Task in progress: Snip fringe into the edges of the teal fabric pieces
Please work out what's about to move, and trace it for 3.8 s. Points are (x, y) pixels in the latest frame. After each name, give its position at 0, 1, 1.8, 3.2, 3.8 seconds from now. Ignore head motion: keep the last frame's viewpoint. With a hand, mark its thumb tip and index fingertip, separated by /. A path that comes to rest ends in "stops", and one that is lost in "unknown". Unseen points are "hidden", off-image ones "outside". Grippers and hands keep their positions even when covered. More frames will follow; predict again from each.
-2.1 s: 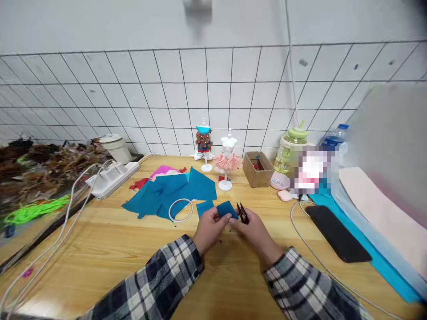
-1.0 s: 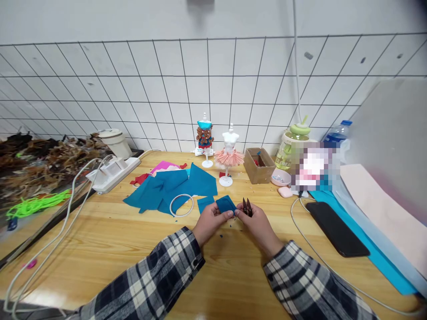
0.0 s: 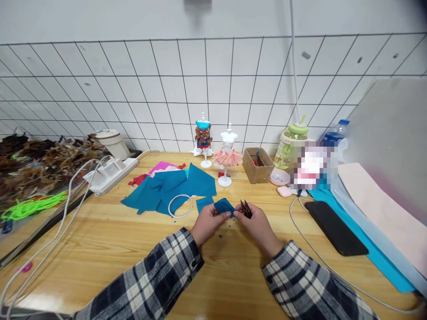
black thread snips: (246, 210) (247, 209) (246, 210) (230, 216) (232, 215)
left hand: (235, 213)/(233, 214) (235, 214)/(234, 218) (235, 213)/(234, 213) (227, 205)/(226, 210) (229, 205)/(228, 211)
right hand: (234, 213)/(235, 213) (234, 213)/(235, 213) (234, 214)/(236, 214) (228, 218)/(228, 222) (229, 217)/(229, 222)

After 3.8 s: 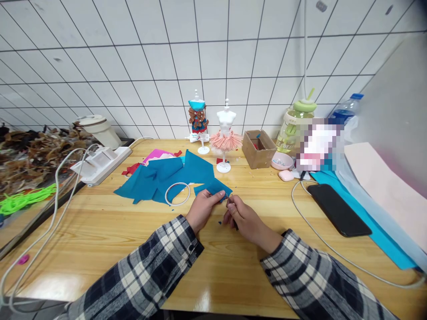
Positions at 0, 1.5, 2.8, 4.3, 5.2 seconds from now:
right hand: (227, 204)/(227, 209) (236, 197)/(234, 210) (234, 199)/(238, 211) (229, 199)/(228, 208) (235, 198)/(233, 209)

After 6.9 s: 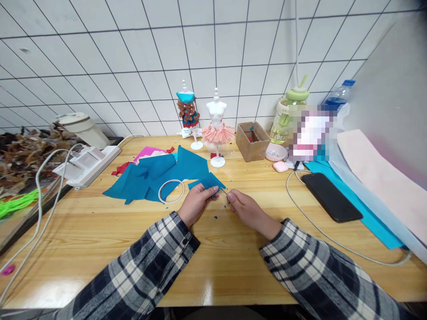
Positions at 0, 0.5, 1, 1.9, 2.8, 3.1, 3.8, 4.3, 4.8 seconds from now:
small folded teal fabric piece: (212, 181) (216, 184) (214, 182) (217, 189) (214, 195) (216, 201) (210, 196) (212, 198) (213, 198)
black thread snips: (226, 193) (240, 190) (237, 190) (241, 190) (238, 193) (238, 194) (225, 192) stops
left hand: (221, 187)/(218, 190) (224, 191)/(225, 193) (221, 188)/(220, 191) (228, 196)/(227, 191) (224, 195)/(219, 174) (228, 200)/(224, 199) (218, 189)/(217, 189) (221, 191)/(221, 192) (221, 191)/(221, 192)
right hand: (228, 194)/(232, 206) (224, 196)/(227, 193) (229, 196)/(226, 189) (229, 195)/(229, 197) (227, 199)/(227, 199) (228, 200)/(228, 201) (226, 198)/(227, 204) stops

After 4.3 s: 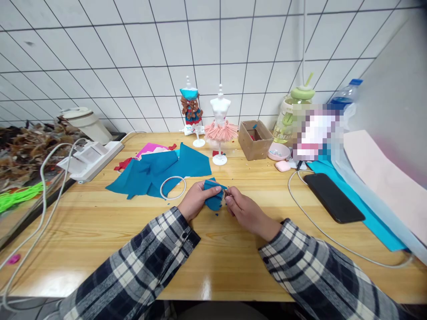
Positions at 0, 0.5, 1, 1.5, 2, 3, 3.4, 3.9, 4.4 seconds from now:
black thread snips: (225, 192) (225, 192) (227, 191) (227, 195) (227, 195) (227, 192) (227, 190) (227, 191) (235, 181)
right hand: (226, 198)/(229, 204) (226, 198)/(229, 205) (232, 191)/(234, 202) (231, 192)/(235, 206) (229, 194)/(235, 207) (226, 195)/(230, 204) (227, 194)/(230, 203) (227, 193)/(230, 204) (237, 184)/(234, 189)

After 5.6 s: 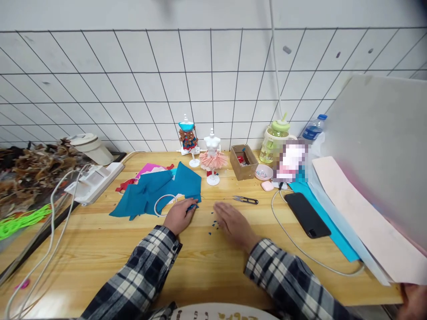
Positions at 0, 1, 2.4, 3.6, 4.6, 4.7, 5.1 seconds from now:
small folded teal fabric piece: (193, 206) (187, 204) stops
bunch of tiny teal fabric clippings: (215, 224) (217, 229) (211, 231) (246, 156) hidden hidden hidden
left hand: (195, 207)/(200, 204) (192, 202)/(195, 200) stops
right hand: (219, 219)/(213, 207) (222, 235)/(222, 217) (213, 237)/(211, 229) (250, 157)/(247, 155) (230, 200)/(227, 200) (223, 225)/(216, 221) (216, 232)/(214, 225)

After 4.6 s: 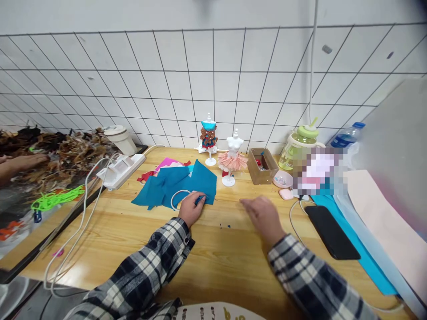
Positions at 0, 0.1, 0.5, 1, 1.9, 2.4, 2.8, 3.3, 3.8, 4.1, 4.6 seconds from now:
small folded teal fabric piece: (199, 200) (199, 200) (200, 200) (199, 199) (199, 200) (199, 200) (198, 199) (197, 199) (198, 200) (209, 212) (221, 223)
left hand: (205, 197)/(207, 197) (205, 197)/(207, 197) (206, 197)/(208, 197) (205, 197)/(206, 196) (206, 197)/(207, 197) (205, 198)/(206, 197) (204, 196)/(205, 196) (203, 196)/(205, 196) (205, 196)/(207, 195) (214, 205)/(213, 196) (223, 215)/(224, 205)
right hand: (246, 202)/(242, 202) (237, 227)/(230, 222) (230, 233)/(227, 225) (227, 225)/(227, 228) (221, 222)/(221, 224) (244, 212)/(240, 217) (274, 158)/(271, 166) (267, 160)/(267, 161) (253, 198)/(251, 186) (224, 224)/(225, 210) (249, 209)/(249, 215)

